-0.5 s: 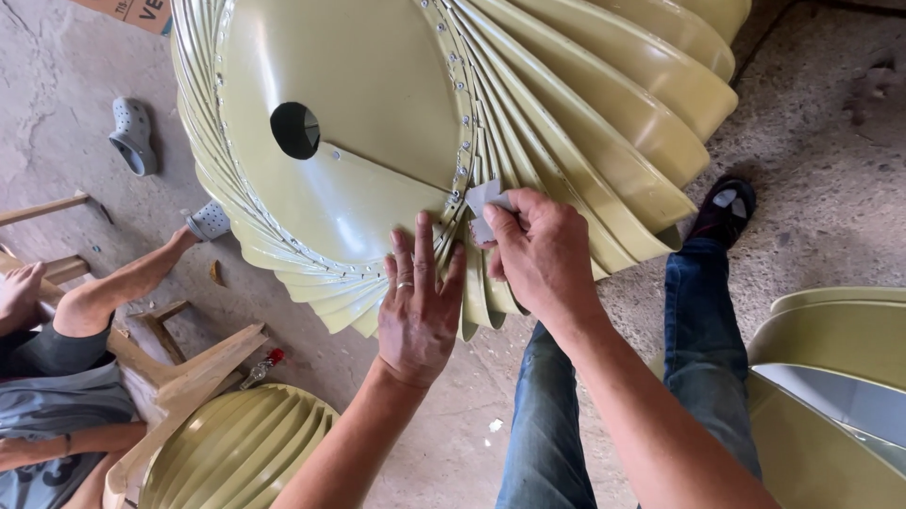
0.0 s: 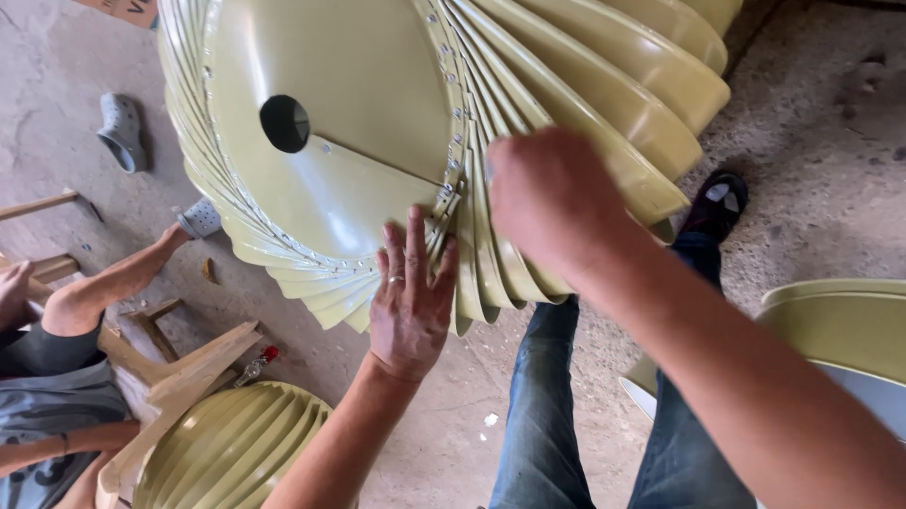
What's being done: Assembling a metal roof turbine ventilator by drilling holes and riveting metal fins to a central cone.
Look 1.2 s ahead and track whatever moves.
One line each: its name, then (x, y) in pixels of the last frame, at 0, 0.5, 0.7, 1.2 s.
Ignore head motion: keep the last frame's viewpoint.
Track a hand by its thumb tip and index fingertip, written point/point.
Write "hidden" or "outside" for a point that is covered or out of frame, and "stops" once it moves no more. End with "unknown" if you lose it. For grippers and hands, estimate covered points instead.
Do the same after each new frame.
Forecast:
small gray metal piece: (480, 209) (477, 216) (468, 209) (642, 209)
left hand: (445, 269)/(453, 231) (448, 274)/(455, 237) (452, 271)/(459, 245) (418, 265)/(446, 242)
right hand: (503, 177)/(513, 188) (476, 224)/(480, 226) (461, 226)/(456, 228) (655, 221)/(650, 204)

